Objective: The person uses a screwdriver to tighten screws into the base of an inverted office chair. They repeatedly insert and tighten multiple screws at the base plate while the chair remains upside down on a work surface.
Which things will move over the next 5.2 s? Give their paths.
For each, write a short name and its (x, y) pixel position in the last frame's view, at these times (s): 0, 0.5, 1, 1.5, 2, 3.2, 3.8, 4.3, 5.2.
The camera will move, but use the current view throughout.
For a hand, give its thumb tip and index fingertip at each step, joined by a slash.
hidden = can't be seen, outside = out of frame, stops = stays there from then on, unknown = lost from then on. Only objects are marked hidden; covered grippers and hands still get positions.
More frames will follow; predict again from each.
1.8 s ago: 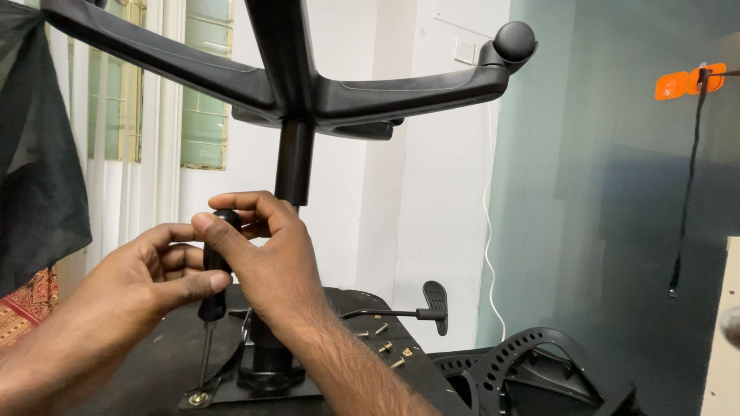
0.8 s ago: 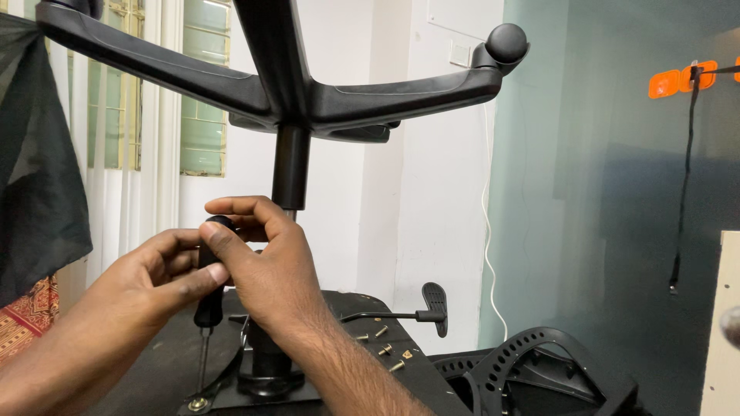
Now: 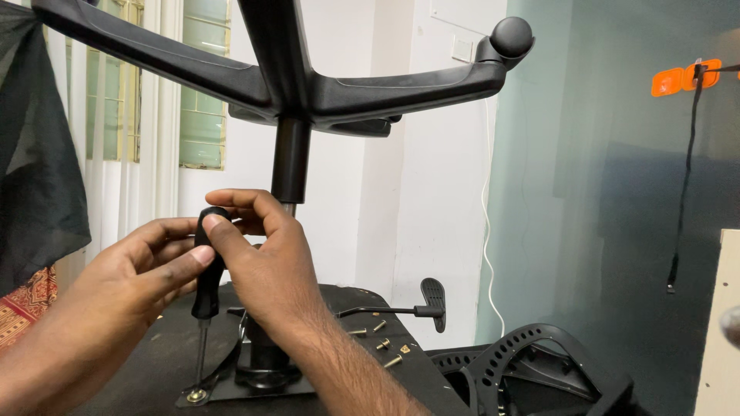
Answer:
left hand: (197, 253)/(189, 246) (212, 266)/(203, 246) (211, 250)/(201, 226) (211, 250)/(192, 239) (214, 249)/(187, 218) (214, 256)/(193, 224) (207, 252)/(193, 224) (215, 250)/(194, 228) (215, 250)/(205, 228)
right hand: (212, 221)/(210, 204) (197, 224)/(209, 212) (211, 213)/(213, 202) (207, 215)/(223, 207) (191, 215)/(208, 209) (215, 207)/(218, 202) (229, 209)/(216, 195) (217, 211)/(222, 191) (221, 214)/(231, 184)

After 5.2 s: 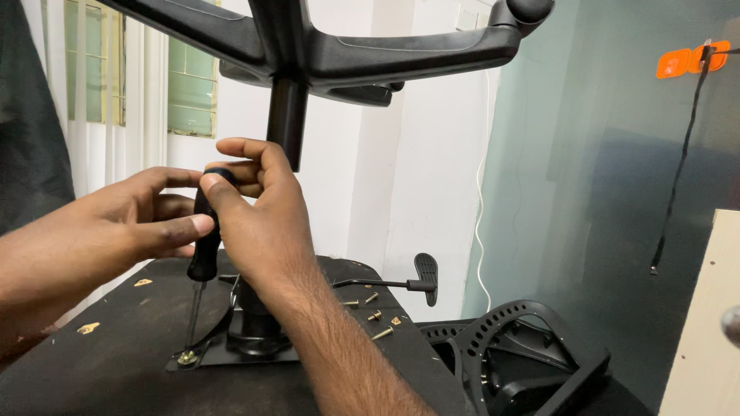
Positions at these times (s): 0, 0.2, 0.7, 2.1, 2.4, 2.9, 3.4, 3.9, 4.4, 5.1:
left hand: (207, 219)/(196, 197) (202, 218)/(191, 189) (209, 235)/(183, 198) (213, 242)/(190, 201) (205, 221)/(195, 190) (207, 232)/(182, 203) (204, 240)/(188, 204) (196, 227)/(172, 192) (207, 231)/(183, 213) (208, 251)/(186, 220)
right hand: (214, 180)/(225, 150) (222, 172)/(215, 149) (190, 182)/(223, 154) (180, 179)/(209, 161) (213, 171)/(210, 146) (184, 175)/(199, 155) (173, 177)/(199, 159) (202, 166)/(192, 144) (184, 179)/(193, 158) (177, 188)/(193, 171)

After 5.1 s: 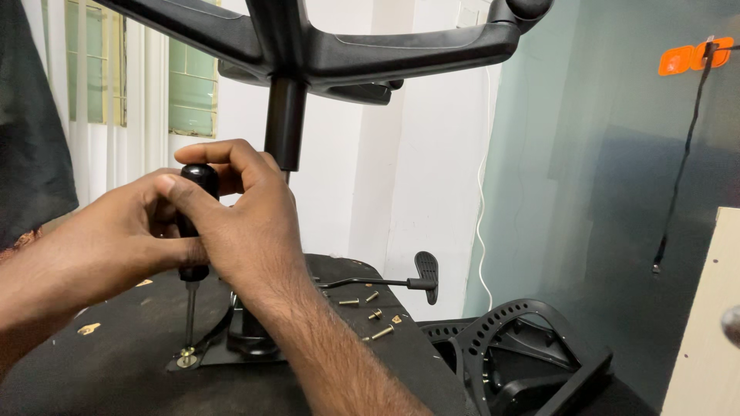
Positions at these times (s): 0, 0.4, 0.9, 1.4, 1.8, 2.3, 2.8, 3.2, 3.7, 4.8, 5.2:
left hand: (207, 250)/(185, 218) (197, 233)/(180, 192) (207, 226)/(192, 202) (199, 243)/(181, 204) (200, 219)/(183, 199) (202, 242)/(187, 201) (199, 224)/(185, 195) (213, 243)/(198, 203) (199, 226)/(185, 191) (203, 238)/(192, 200) (203, 216)/(194, 193)
right hand: (174, 186)/(192, 169) (198, 171)/(195, 154) (188, 178)/(189, 154) (168, 174)/(194, 158) (208, 171)/(213, 145) (164, 181)/(196, 162) (215, 176)/(201, 154) (179, 176)/(197, 160) (211, 166)/(203, 152) (183, 170)/(206, 159) (211, 172)/(209, 158)

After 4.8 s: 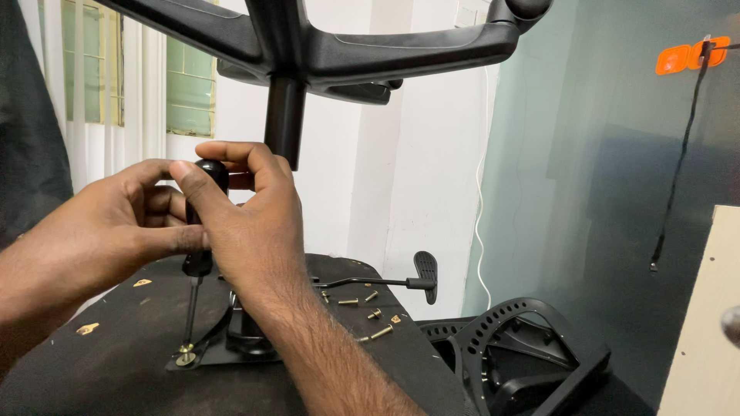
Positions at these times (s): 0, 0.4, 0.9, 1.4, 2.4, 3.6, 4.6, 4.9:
left hand: (202, 237)/(190, 199) (201, 215)/(192, 192) (201, 238)/(183, 204) (199, 216)/(188, 193) (195, 218)/(191, 193) (197, 225)/(193, 188) (206, 235)/(195, 194) (198, 223)/(190, 189)
right hand: (181, 167)/(204, 157) (209, 170)/(208, 156) (180, 173)/(206, 157) (205, 172)/(199, 153) (195, 187)/(203, 158) (192, 171)/(201, 157) (182, 182)/(196, 158) (209, 174)/(204, 152)

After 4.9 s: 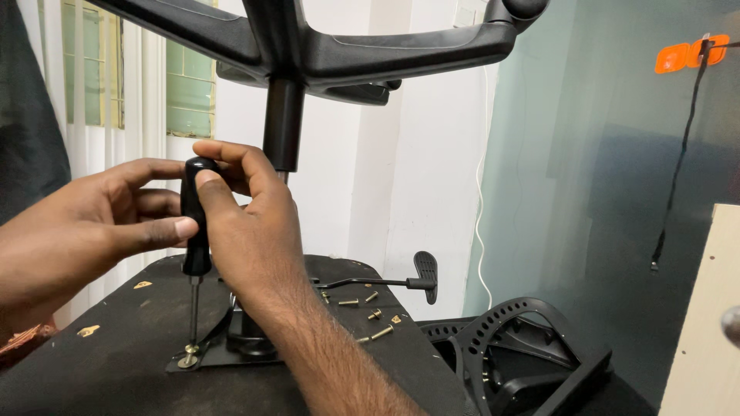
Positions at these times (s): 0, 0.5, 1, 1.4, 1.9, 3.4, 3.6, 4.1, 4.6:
left hand: (196, 225)/(188, 190) (196, 227)/(188, 198) (198, 231)/(189, 196) (199, 232)/(194, 199) (199, 232)/(187, 194) (198, 235)/(194, 196) (206, 237)/(193, 203) (204, 237)/(204, 203) (194, 235)/(193, 209)
right hand: (206, 176)/(201, 154) (205, 178)/(205, 152) (191, 182)/(204, 154) (186, 184)/(205, 156) (207, 177)/(207, 148) (197, 180)/(210, 152) (186, 191)/(208, 153) (206, 190)/(215, 153) (210, 184)/(209, 153)

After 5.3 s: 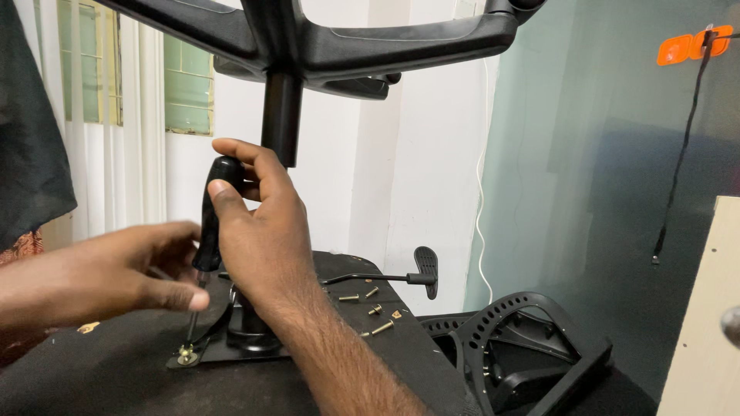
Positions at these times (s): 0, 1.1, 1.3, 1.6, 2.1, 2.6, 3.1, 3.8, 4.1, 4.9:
black-handled screwdriver: (208, 253) (292, 228) (309, 234) (344, 252) (345, 265) (337, 270) (329, 271) (332, 269) (350, 262) (375, 239)
brass screw with washer: (186, 352) (195, 349) (208, 337) (236, 305) (243, 323) (209, 286) (228, 296) (259, 312) (274, 320) (333, 332)
left hand: (209, 292)/(203, 249) (192, 362)/(181, 354) (209, 349)/(194, 337) (236, 319)/(228, 319) (236, 333)/(237, 336) (209, 296)/(211, 301) (170, 287)/(178, 301) (222, 297)/(224, 305) (290, 333)/(302, 327) (337, 342)/(345, 305)
right hand: (219, 182)/(218, 145) (321, 171)/(323, 140) (344, 178)/(346, 151) (371, 181)/(358, 159) (365, 192)/(353, 168) (352, 196)/(342, 175) (341, 197)/(328, 175) (331, 206)/(330, 174) (356, 201)/(360, 166) (397, 182)/(407, 147)

